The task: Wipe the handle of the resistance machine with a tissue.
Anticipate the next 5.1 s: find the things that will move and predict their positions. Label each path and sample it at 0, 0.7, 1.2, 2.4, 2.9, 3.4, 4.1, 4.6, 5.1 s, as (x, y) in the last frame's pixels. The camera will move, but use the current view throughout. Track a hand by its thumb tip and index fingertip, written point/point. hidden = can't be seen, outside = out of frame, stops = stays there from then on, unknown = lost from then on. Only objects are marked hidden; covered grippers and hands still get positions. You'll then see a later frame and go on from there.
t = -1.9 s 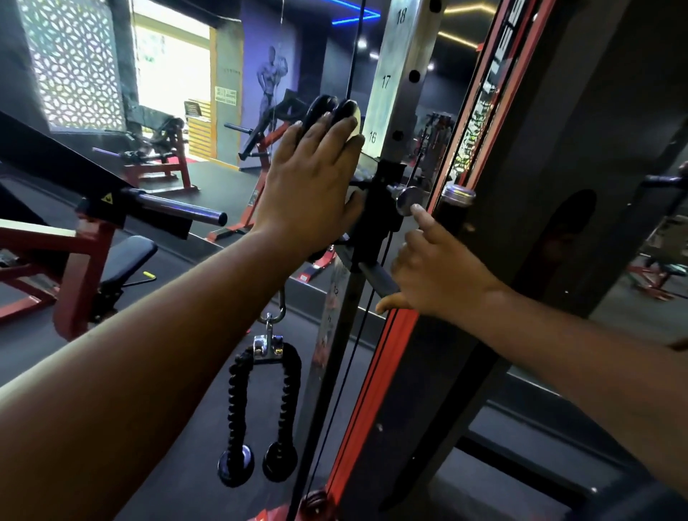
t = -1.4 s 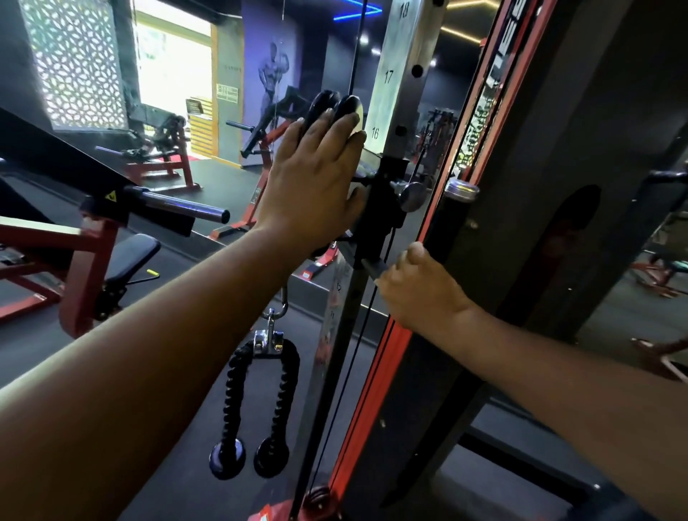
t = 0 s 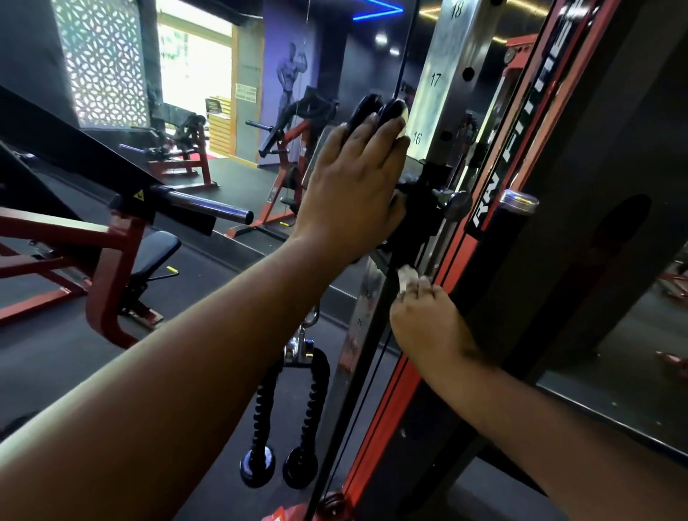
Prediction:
white tissue: (407, 277) (405, 270) (412, 263) (450, 305) (436, 291) (434, 285) (431, 275) (425, 279) (436, 292)
left hand: (397, 187)/(396, 136) (403, 189)/(400, 139) (393, 188)/(390, 125) (366, 233)/(365, 174) (375, 238)/(384, 180) (518, 247)/(540, 176) (548, 219)/(548, 200) (544, 217)/(547, 190) (526, 244)/(561, 185)
right hand: (407, 307)/(408, 288) (419, 280)/(411, 277) (416, 289)/(418, 275) (447, 300)/(430, 289) (449, 290)/(427, 282) (463, 273)/(472, 247) (422, 321)/(426, 277) (432, 305)/(419, 282) (433, 305)/(442, 281)

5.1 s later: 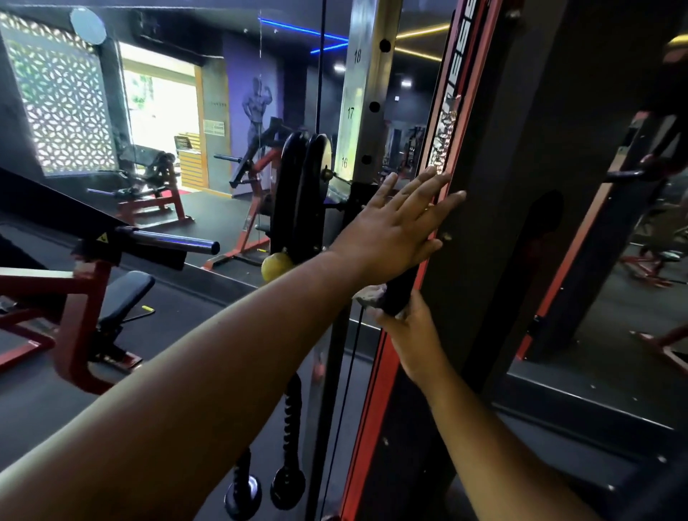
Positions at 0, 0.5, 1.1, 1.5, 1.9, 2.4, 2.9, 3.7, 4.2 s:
white tissue: (371, 295) (373, 292) (443, 322) (645, 472) outside outside outside hidden hidden
left hand: (435, 244)/(454, 192) (424, 247)/(421, 177) (431, 265)/(452, 209) (558, 405)/(583, 345) outside outside outside unknown
right hand: (368, 307)/(377, 285) (388, 320)/(380, 300) (450, 341)/(444, 319) (656, 463)/(642, 458) outside unknown

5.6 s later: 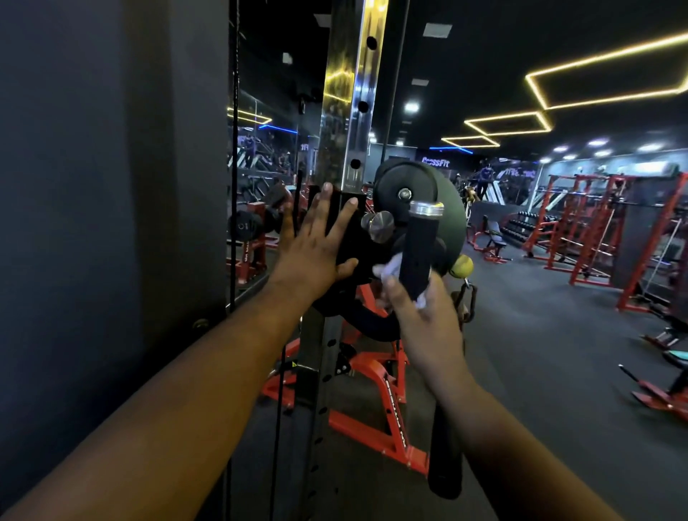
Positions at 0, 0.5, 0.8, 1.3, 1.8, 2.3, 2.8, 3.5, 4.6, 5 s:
white tissue: (396, 275) (432, 252) (402, 228) (376, 288) (423, 275) (399, 248) (399, 224) (413, 346) (365, 320) (387, 311)
right hand: (387, 273)/(383, 273) (427, 279)/(443, 241) (382, 280)/(391, 253) (381, 368)/(393, 302) (375, 298)/(445, 245) (387, 259)/(392, 250) (392, 229)/(396, 229) (398, 348)/(386, 328) (401, 319)/(377, 312) (405, 314)/(390, 276)

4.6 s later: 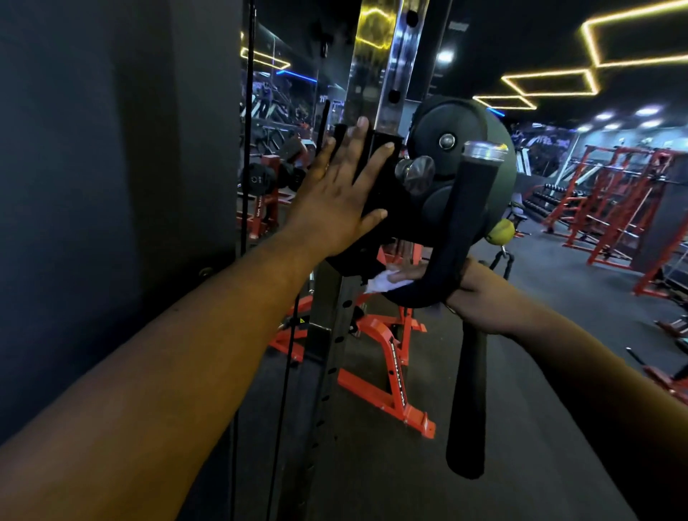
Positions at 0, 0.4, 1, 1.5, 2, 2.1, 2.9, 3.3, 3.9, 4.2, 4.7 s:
white tissue: (387, 283) (417, 274) (448, 240) (475, 208) (428, 254) (424, 221) (479, 206) (422, 255) (423, 317) (448, 329) (494, 416)
left hand: (381, 205)/(381, 138) (382, 210)/(381, 141) (382, 212)/(381, 139) (380, 211)/(379, 139) (378, 211)/(379, 139) (379, 212)/(381, 140) (380, 213)/(382, 139) (380, 213)/(382, 139) (378, 215)/(385, 136) (389, 253)/(378, 179) (512, 407)/(506, 376)
right hand: (428, 285)/(401, 275) (443, 278)/(423, 235) (456, 207)/(459, 180) (440, 258)/(466, 203) (392, 325)/(398, 263) (399, 293)/(415, 224) (392, 253)/(493, 199) (440, 244)/(414, 259) (421, 311)/(416, 283) (455, 316)/(442, 313) (491, 395)/(490, 382)

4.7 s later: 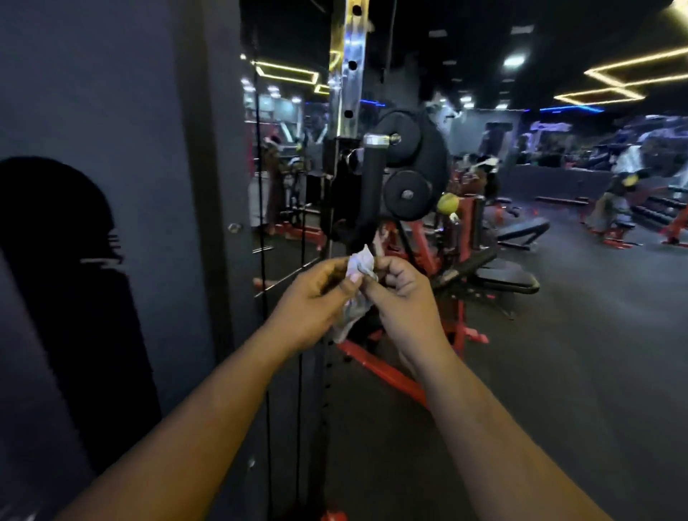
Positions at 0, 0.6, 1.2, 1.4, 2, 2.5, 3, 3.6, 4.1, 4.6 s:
white tissue: (357, 285) outside outside outside outside outside outside outside outside outside
left hand: (359, 274)/(366, 264) outside outside outside outside outside outside outside outside outside
right hand: (359, 276)/(358, 267) (321, 500)/(315, 498) outside outside outside outside outside outside outside outside

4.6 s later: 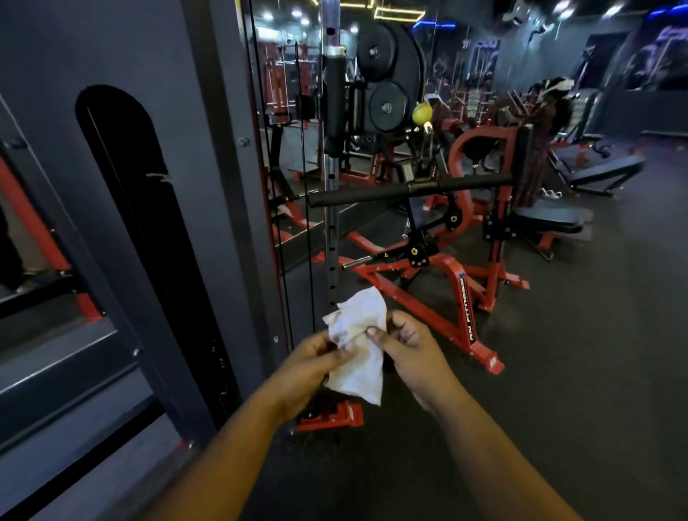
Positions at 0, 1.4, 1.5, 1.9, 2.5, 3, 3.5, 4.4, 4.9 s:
white tissue: (358, 342) (384, 178) (393, 186) (399, 167) (378, 188) (366, 193) (365, 204) (372, 200) (387, 213)
left hand: (352, 343)/(359, 337) (344, 211)/(352, 186) (347, 214)/(353, 190) (345, 224)/(350, 200) (339, 229)/(346, 206) (335, 224)/(343, 199) (336, 227)/(344, 202) (336, 234)/(343, 213) (338, 235)/(345, 211)
right hand: (372, 330)/(365, 323) (394, 185)/(385, 175) (387, 197)/(380, 188) (395, 185)/(387, 176) (370, 201)/(361, 195) (358, 207)/(352, 198) (361, 228)/(355, 206) (369, 222)/(360, 207) (388, 207)/(390, 203)

